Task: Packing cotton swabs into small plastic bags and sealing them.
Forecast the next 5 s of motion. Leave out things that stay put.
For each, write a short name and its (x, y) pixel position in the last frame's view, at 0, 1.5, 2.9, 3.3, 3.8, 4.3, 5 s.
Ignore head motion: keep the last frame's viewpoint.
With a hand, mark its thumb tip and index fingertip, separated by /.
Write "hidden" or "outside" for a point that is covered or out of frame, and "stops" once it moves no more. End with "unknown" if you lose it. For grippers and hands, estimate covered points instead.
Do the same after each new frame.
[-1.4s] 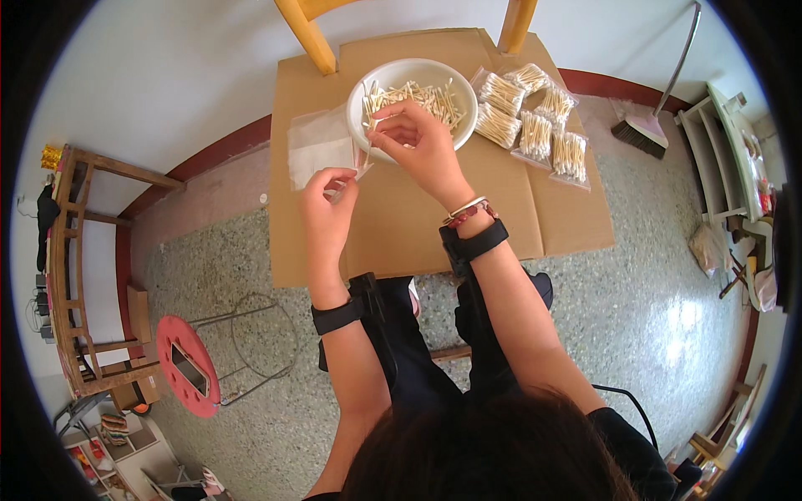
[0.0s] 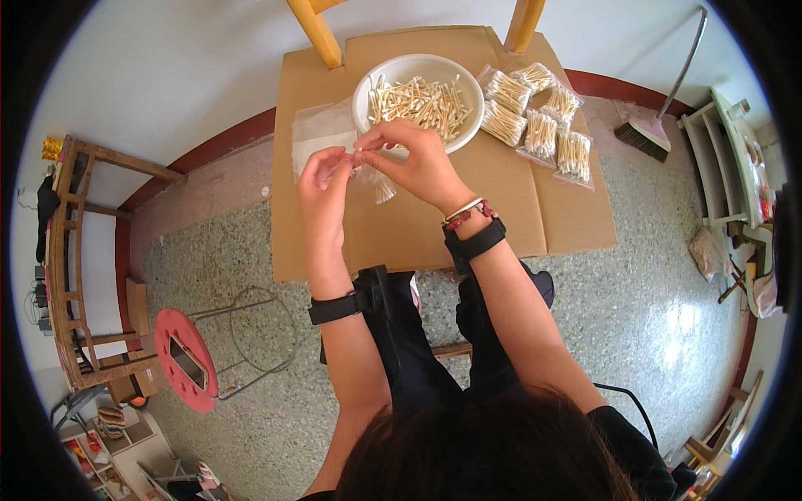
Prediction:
small clear plastic bag with a few cotton swabs: (373, 182) (359, 202) (356, 195) (350, 199) stops
wooden cotton swab: hidden hidden hidden (413, 120) (385, 126) (382, 116) (384, 124)
left hand: (349, 158)/(344, 149) (380, 204)/(380, 191) (344, 180)/(333, 170) (342, 169)/(338, 160) (385, 134)/(381, 125) (378, 120)/(377, 115) (385, 131)/(381, 122)
right hand: (364, 157)/(363, 145) (411, 143)/(411, 147) (410, 141)/(416, 143) (411, 120)/(413, 118) (392, 126)/(405, 119) (391, 122)/(386, 112) (385, 128)/(394, 120)

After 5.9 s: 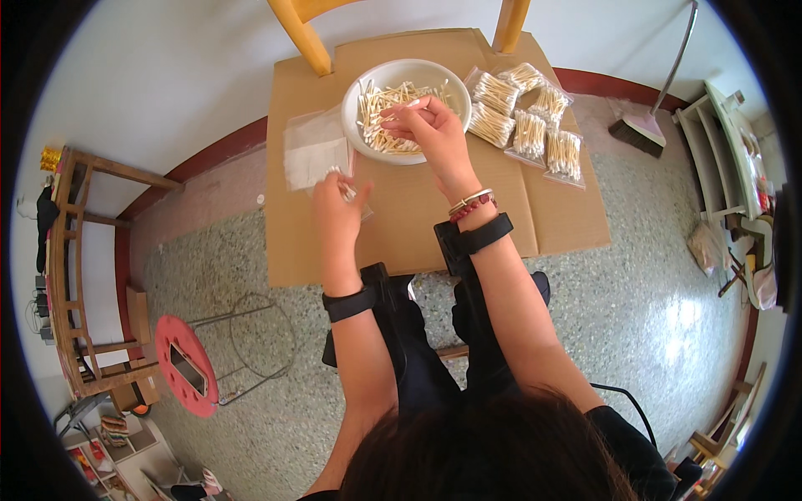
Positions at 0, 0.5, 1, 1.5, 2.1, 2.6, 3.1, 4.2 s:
small clear plastic bag with a few cotton swabs: (350, 198) (342, 186) (350, 171) (353, 164) (357, 166) (355, 170) (357, 171) (362, 190)
wooden cotton swab: (400, 109) (379, 134) (364, 145) (355, 145) (351, 152) hidden hidden hidden
left hand: (370, 189)/(350, 181) (344, 199)/(344, 190) (348, 163)/(342, 146) (349, 157)/(339, 138) (342, 151)/(328, 132) (346, 150)/(325, 129) (351, 150)/(327, 126) (359, 185)/(370, 170)
right hand: (400, 109)/(399, 111) (383, 121)/(385, 113) (366, 146)/(361, 123) (361, 145)/(356, 127) (360, 150)/(356, 141) (363, 163)/(364, 155) (364, 172)/(365, 161) (395, 153)/(401, 154)

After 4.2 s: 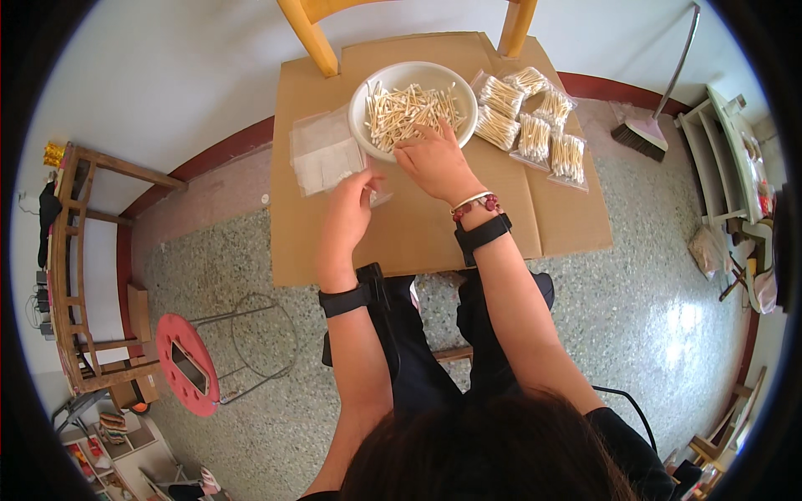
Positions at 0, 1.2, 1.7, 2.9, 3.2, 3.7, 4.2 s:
small clear plastic bag with a few cotton swabs: (368, 190) (328, 197) (328, 197) (328, 197) (343, 185) (344, 167) (348, 164)
wooden cotton swab: hidden (377, 139) (369, 129) (382, 123) (404, 112) (371, 142) (359, 145)
left hand: (365, 185)/(376, 172) (379, 144)/(374, 136) (369, 133)/(370, 124) (366, 139)/(358, 130) (350, 211)/(335, 187) (343, 181)/(339, 167) (339, 164)/(331, 147)
right hand: (401, 155)/(406, 156) (381, 142)/(388, 124) (383, 127)/(378, 125) (389, 125)/(384, 124) (403, 114)/(401, 107) (377, 135)/(378, 120) (371, 139)/(373, 129)

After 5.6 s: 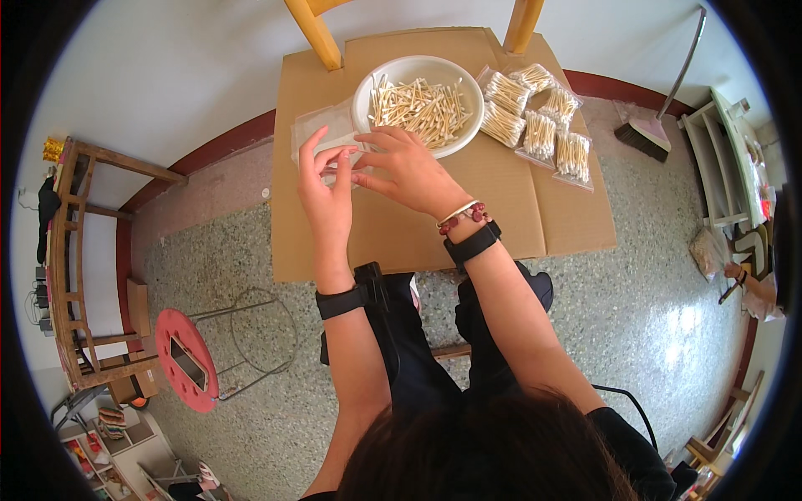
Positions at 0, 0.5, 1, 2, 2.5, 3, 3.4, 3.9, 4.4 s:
small clear plastic bag with a few cotton swabs: (353, 169) (346, 162) (361, 199) (366, 205) stops
wooden cotton swab: hidden hidden hidden hidden hidden hidden hidden (422, 81) (422, 101)
left hand: (346, 153)/(328, 130) (336, 159)/(334, 148) (354, 182)/(351, 173) (377, 135)/(351, 121) (383, 140)/(353, 125) (384, 136)/(357, 121) (376, 139)/(345, 121) (340, 135)/(332, 125) (382, 120)/(382, 105)
right hand: (358, 175)/(357, 160) (414, 136)/(412, 138) (413, 141)/(419, 149) (425, 138)/(410, 122) (384, 120)/(396, 100) (403, 109)/(408, 102) (431, 132)/(413, 132) (413, 96)/(407, 44) (427, 85)/(408, 95)

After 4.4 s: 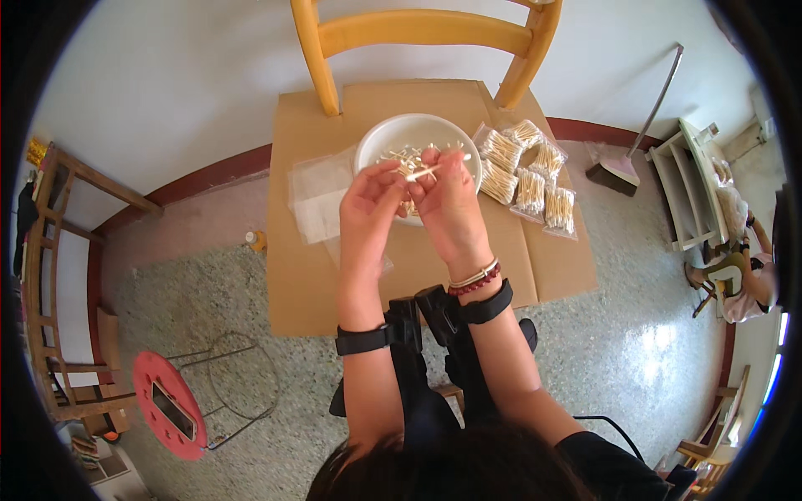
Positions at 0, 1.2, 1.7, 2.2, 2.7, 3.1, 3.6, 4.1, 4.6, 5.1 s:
small clear plastic bag with a few cotton swabs: (357, 254) (357, 254) (357, 254) (357, 254) (359, 249) (357, 243) (363, 222) (370, 222) (378, 228) (377, 232)
wooden cotton swab: (437, 167) (383, 179) (419, 167) (392, 177) (402, 172) (430, 162) (384, 197) (376, 203) (371, 207) hidden
left hand: (395, 182)/(392, 166) (389, 177)/(387, 173) (404, 184)/(394, 168) (394, 180)/(387, 174) (370, 278)/(351, 258) (355, 267)/(352, 256) (361, 227)/(356, 207) (358, 214)/(347, 189) (360, 213)/(349, 184) (357, 213)/(343, 181)
right hand: (447, 153)/(427, 161) (417, 174)/(410, 168) (416, 168)/(419, 171) (405, 180)/(402, 174) (414, 172)/(408, 172) (412, 172)/(420, 152) (387, 192)/(392, 176) (380, 203)/(373, 180) (378, 206)/(362, 188) (375, 212)/(377, 205)

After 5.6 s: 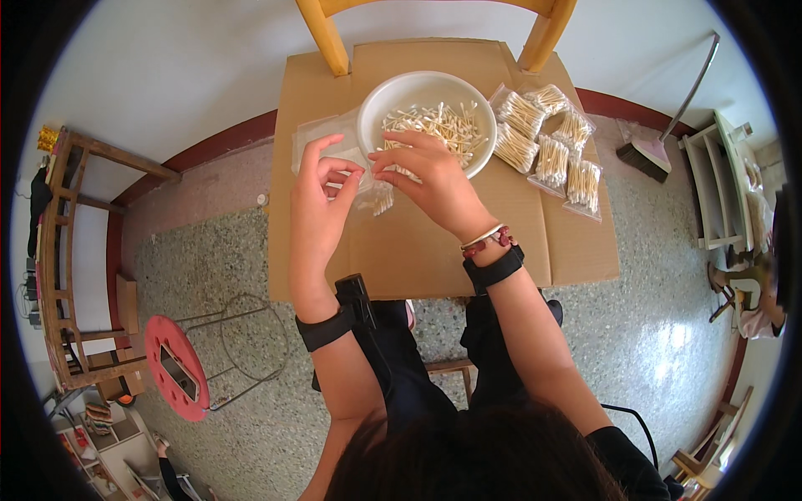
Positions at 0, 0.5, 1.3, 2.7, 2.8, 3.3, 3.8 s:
small clear plastic bag with a few cotton swabs: (375, 194) (385, 193) (363, 176) (366, 232) stops
wooden cotton swab: hidden hidden hidden hidden (431, 140) (400, 145) (397, 137)
left hand: (357, 175)/(342, 138) (362, 169)/(345, 144) (352, 172)/(350, 173) (337, 179)/(344, 170) (350, 175)/(354, 167) (402, 151)/(399, 139) (412, 142)/(398, 114)
right hand: (382, 177)/(384, 168) (383, 186)/(394, 177) (377, 188)/(382, 175) (431, 148)/(430, 144) (429, 144)/(433, 142) (406, 150)/(421, 145) (402, 148)/(413, 133)

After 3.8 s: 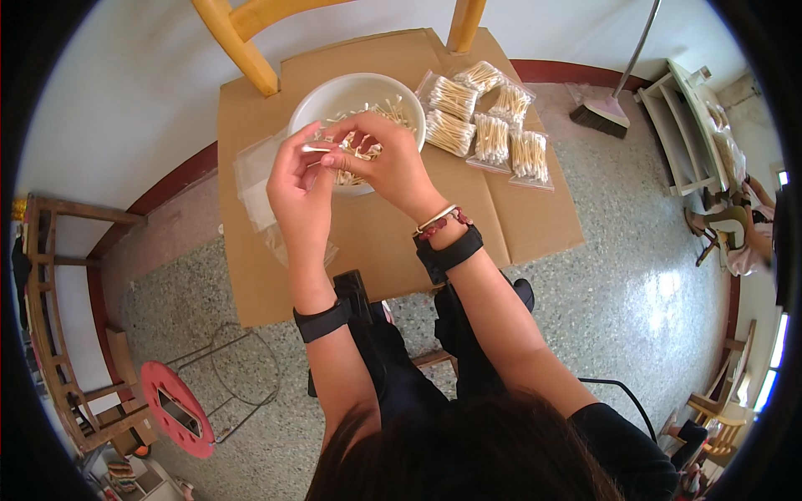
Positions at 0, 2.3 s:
wooden cotton swab: (321, 149) (327, 130)
right hand: (327, 158)/(336, 141) (338, 126)/(346, 129)

